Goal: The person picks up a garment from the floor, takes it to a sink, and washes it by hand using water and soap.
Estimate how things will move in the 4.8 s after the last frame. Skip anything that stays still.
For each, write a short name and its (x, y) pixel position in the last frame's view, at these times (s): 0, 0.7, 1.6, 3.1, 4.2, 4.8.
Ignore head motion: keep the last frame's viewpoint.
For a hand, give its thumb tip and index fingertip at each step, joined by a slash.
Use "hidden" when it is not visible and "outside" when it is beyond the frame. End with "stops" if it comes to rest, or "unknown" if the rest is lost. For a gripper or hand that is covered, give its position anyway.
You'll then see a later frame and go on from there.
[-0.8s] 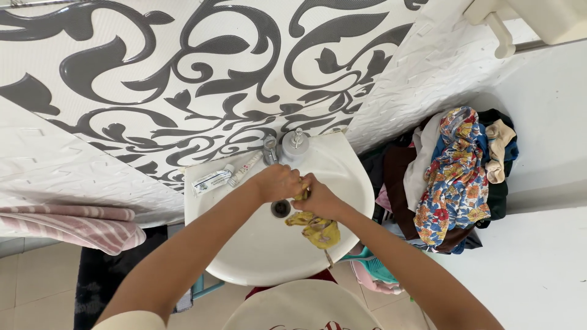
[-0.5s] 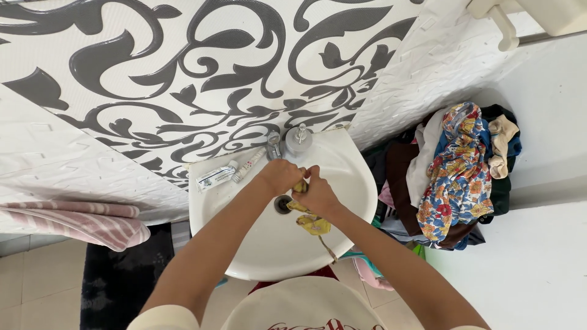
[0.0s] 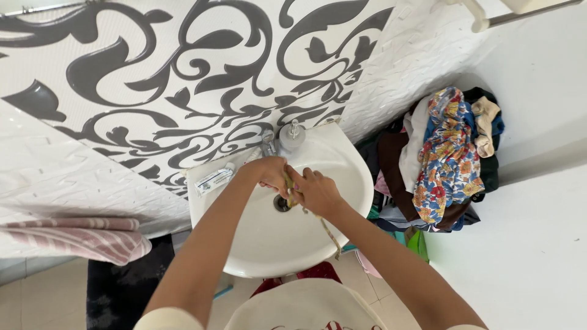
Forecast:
yellow patterned garment: (291, 191) (307, 199) (295, 177) (296, 182) (284, 171) (280, 145)
left hand: (283, 199)/(280, 179) (277, 173)/(281, 166) (301, 204)/(294, 195) (275, 175)/(277, 166) (299, 193)/(285, 190) (255, 162)/(264, 143)
right hand: (293, 191)/(288, 167) (296, 207)/(291, 202) (305, 159)/(305, 156) (303, 201)/(303, 181) (288, 156)/(284, 150) (292, 173)/(295, 168)

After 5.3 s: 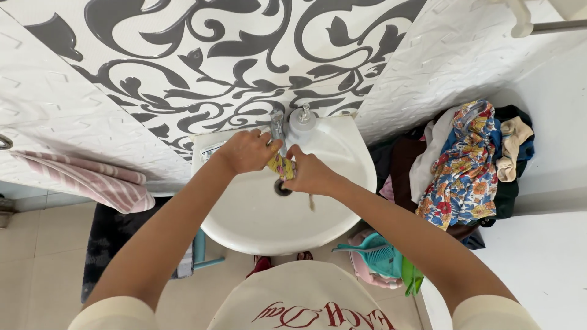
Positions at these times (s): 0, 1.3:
yellow patterned garment: (282, 166) (252, 189)
left hand: (266, 154)/(274, 143) (246, 171)/(247, 198)
right hand: (285, 185)/(290, 158) (267, 194)/(276, 161)

